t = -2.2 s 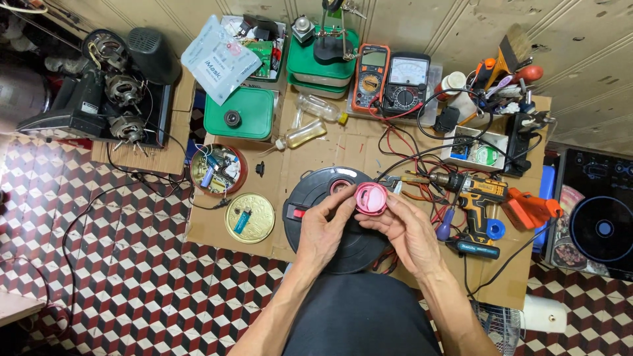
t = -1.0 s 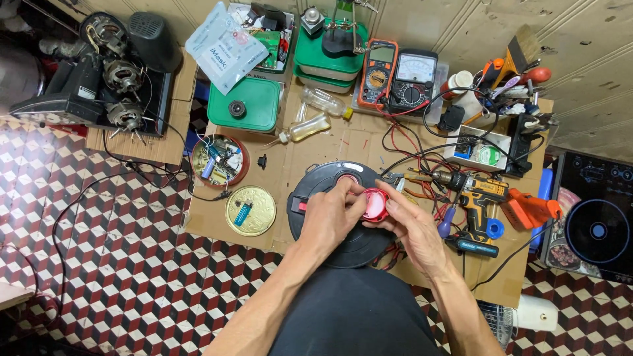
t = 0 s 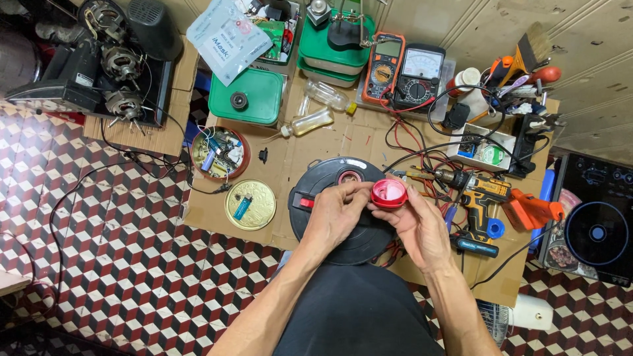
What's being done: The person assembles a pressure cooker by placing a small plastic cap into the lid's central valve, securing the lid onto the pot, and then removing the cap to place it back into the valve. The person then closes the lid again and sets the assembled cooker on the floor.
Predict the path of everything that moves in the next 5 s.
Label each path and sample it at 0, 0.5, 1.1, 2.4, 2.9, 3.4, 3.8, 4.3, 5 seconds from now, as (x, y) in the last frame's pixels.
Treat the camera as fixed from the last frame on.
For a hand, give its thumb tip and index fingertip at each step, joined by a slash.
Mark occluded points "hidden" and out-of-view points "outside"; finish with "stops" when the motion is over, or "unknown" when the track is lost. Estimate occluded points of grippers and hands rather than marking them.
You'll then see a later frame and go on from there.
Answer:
red plastic valve cap: (389, 194) (394, 194) (398, 194) (378, 190) (380, 189) (382, 200) (382, 203) (383, 209) (395, 203)
left hand: (366, 191)/(374, 186) (370, 192)/(377, 185) (372, 195)/(379, 184) (358, 190)/(369, 171) (365, 198)/(369, 173) (367, 207)/(370, 194) (369, 211)/(372, 198) (370, 216)/(372, 206) (350, 183)/(357, 182)
right hand: (413, 187)/(388, 179) (417, 188)/(390, 177) (419, 190)/(393, 180) (387, 209)/(393, 178) (394, 200)/(395, 173) (402, 202)/(389, 184) (402, 205)/(386, 189) (399, 211)/(384, 197) (413, 203)/(394, 194)

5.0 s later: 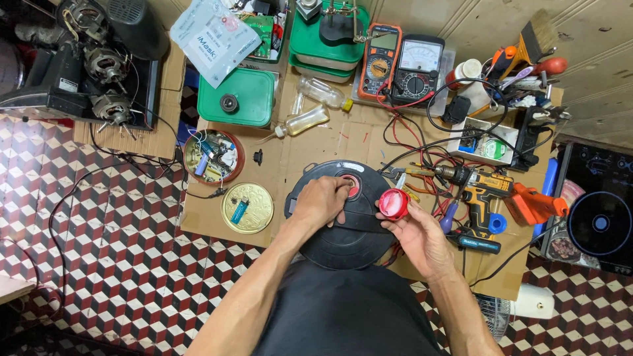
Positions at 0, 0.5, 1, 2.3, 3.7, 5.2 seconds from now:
red plastic valve cap: (393, 204) (410, 209) (411, 210) (408, 209) stops
left hand: (346, 185)/(353, 183) (355, 190)/(354, 189) (355, 190)/(354, 188) (350, 193)/(351, 190) (356, 194)/(355, 186) (317, 172)/(321, 166)
right hand: (411, 204)/(392, 194) (432, 208)/(401, 195) (435, 210)/(404, 197) (431, 208)/(402, 194) (431, 207)/(401, 194) (430, 203)/(402, 191)

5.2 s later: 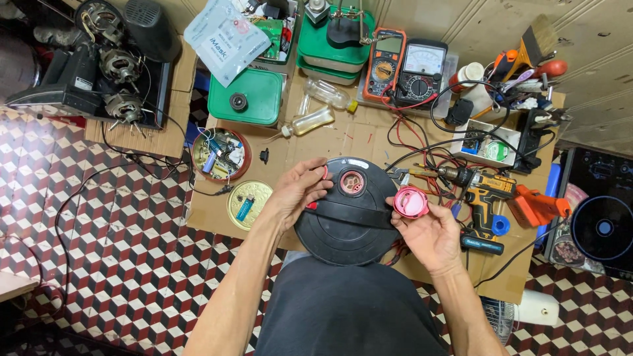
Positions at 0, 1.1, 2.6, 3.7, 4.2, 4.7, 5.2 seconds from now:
small pink valve insert: (325, 172) (334, 179) hidden (354, 183) stops
left hand: (322, 169)/(326, 164) (328, 179)/(340, 168) (359, 192)/(360, 186) (355, 186)/(347, 187) stops

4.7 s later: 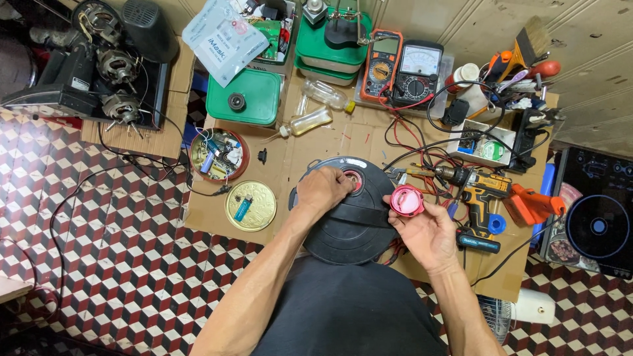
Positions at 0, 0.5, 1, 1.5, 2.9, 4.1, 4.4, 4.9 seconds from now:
red plastic valve cap: (407, 201) (407, 202) (405, 202) (403, 200) (404, 191) (380, 186) (345, 176) (344, 177)
left hand: (351, 184)/(344, 185) (353, 186)/(347, 183) (354, 185)/(346, 184) (347, 176)/(345, 182) (317, 173)/(319, 170) (314, 171)/(317, 169) (314, 170)/(317, 167) (322, 170)/(322, 163)
right hand: (427, 199)/(399, 188) (428, 202)/(400, 189) (427, 202)/(399, 189) (424, 200)/(397, 188) (427, 187)/(398, 182) (387, 191)/(383, 175) (342, 191)/(353, 158) (345, 192)/(355, 161)

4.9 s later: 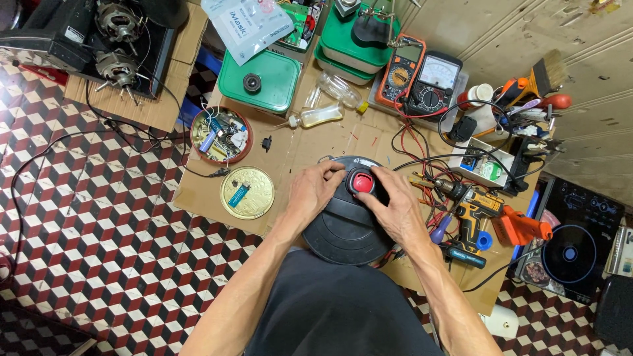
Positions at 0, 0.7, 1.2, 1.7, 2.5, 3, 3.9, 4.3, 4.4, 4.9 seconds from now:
left hand: (341, 173)/(340, 166) (351, 182)/(346, 171) (353, 186)/(341, 183) (354, 184)/(341, 182) (367, 199)/(365, 166) (331, 180)/(332, 169) (301, 214)/(295, 197) (302, 220)/(294, 195) (299, 219)/(295, 195) (283, 212)/(296, 193)
right hand: (363, 199)/(376, 169) (373, 188)/(382, 186) (378, 182)/(387, 195) (377, 178)/(389, 197) (394, 212)/(392, 206) (398, 212)/(394, 206) (334, 206)/(344, 197) (312, 194)/(337, 211) (311, 194)/(336, 211) (330, 195)/(344, 212)

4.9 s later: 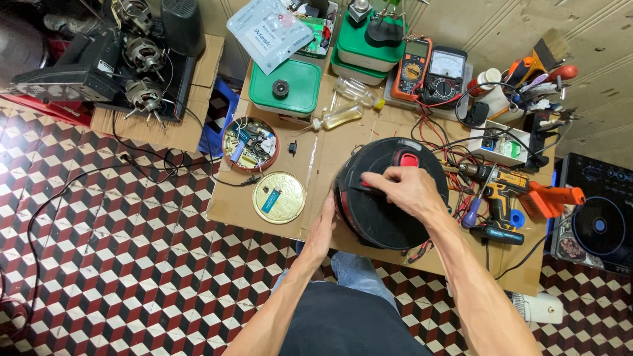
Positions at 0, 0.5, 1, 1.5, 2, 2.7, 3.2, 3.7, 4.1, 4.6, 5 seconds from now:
round black cooker lid: (394, 193) (491, 212) (480, 215) (490, 254) (502, 236) (511, 218) (514, 193) (405, 194) (398, 194) (405, 194) (576, 205)
red and black cooker pot: (376, 205) (393, 198) (387, 199) (374, 208) (397, 202) (404, 199) (408, 190) (397, 201) (395, 200) (397, 201) (520, 192)
left hand: (325, 200)/(330, 187) (345, 206)/(338, 192) (341, 206)/(330, 190) (323, 220)/(319, 205) (349, 208)/(341, 192) (365, 192)/(346, 178) (368, 172)/(351, 164) (338, 174)/(344, 171) (354, 179)/(345, 172) (341, 181)/(348, 180) (383, 195)/(394, 200)
right hand: (370, 176)/(382, 194) (572, 196)/(519, 212) (552, 189)/(488, 181) (536, 184)/(484, 180) (506, 203)/(476, 200) (537, 179)/(503, 184) (555, 170)/(522, 179) (419, 161)/(418, 187) (410, 161)/(406, 179) (414, 161)/(414, 187) outside/(626, 199)

